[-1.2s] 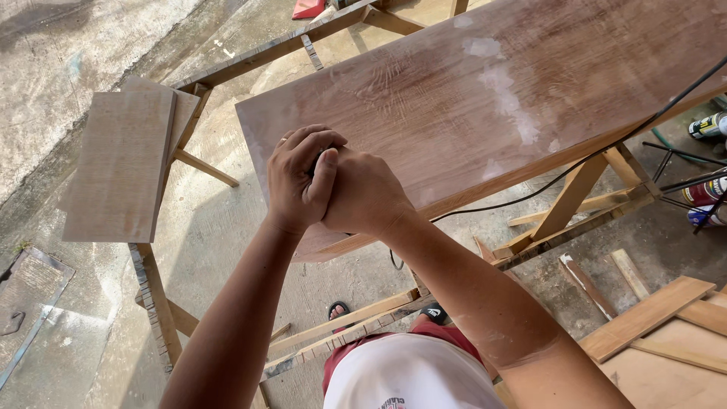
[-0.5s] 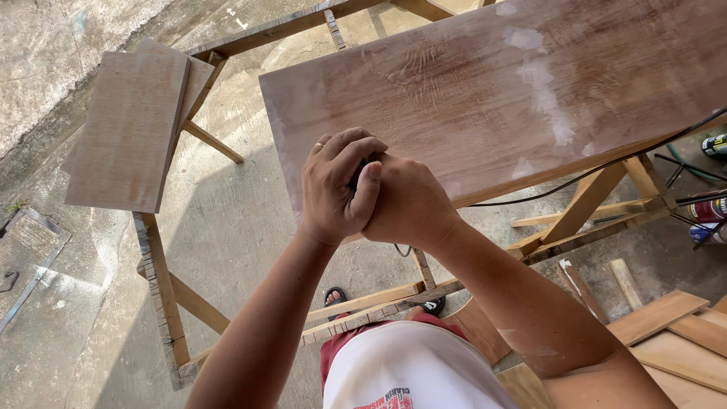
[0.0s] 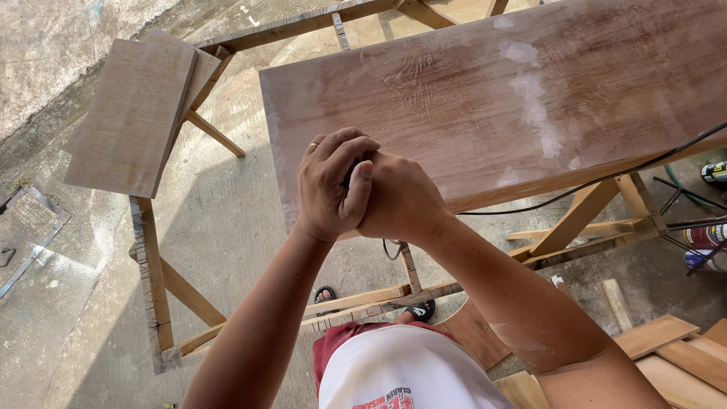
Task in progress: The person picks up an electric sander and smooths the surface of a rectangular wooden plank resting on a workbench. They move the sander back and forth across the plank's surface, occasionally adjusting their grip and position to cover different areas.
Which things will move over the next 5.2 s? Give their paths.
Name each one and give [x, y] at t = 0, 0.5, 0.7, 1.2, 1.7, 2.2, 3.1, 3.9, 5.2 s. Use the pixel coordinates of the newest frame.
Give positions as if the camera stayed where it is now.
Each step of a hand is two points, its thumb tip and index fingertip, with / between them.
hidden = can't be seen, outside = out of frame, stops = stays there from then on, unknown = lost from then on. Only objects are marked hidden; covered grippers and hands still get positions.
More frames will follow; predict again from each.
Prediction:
teal and black corded electric sander: [360, 193] [368, 190] [357, 181] [358, 192] [388, 194] [393, 193] [391, 198] [325, 206] [303, 192]
left hand: [367, 163]/[379, 148] [378, 155]/[384, 136] [368, 145]/[371, 132] [368, 154]/[371, 141] [393, 151]/[394, 142] [391, 151]/[400, 142] [385, 157]/[398, 146] [296, 166]/[310, 154] [273, 144]/[289, 135]
right hand: [350, 194]/[354, 188] [354, 184]/[359, 179] [345, 175]/[339, 162] [346, 182]/[339, 165] [380, 187]/[377, 178] [388, 188]/[388, 176] [387, 193]/[392, 181] [310, 197]/[306, 182] [287, 179]/[291, 162]

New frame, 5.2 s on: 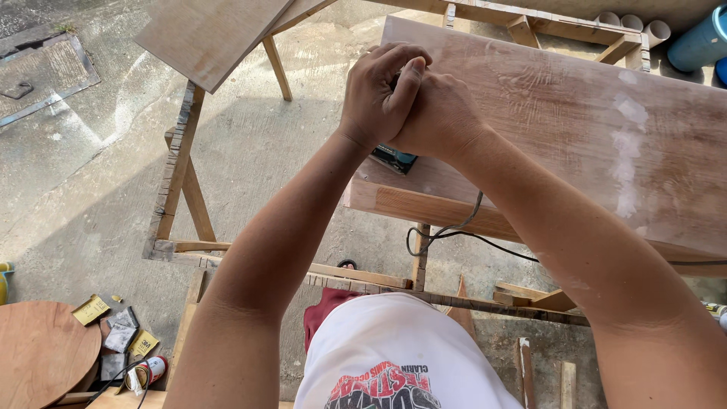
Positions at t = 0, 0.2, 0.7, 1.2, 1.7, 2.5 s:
left hand: [416, 65]/[429, 66] [419, 59]/[431, 61] [417, 69]/[431, 71] [412, 66]/[426, 69] [397, 52]/[416, 58] [377, 43]/[401, 50]
right hand: [386, 114]/[394, 100] [390, 110]/[400, 95] [391, 118]/[403, 105] [384, 117]/[402, 101] [381, 109]/[394, 96] [369, 106]/[385, 90]

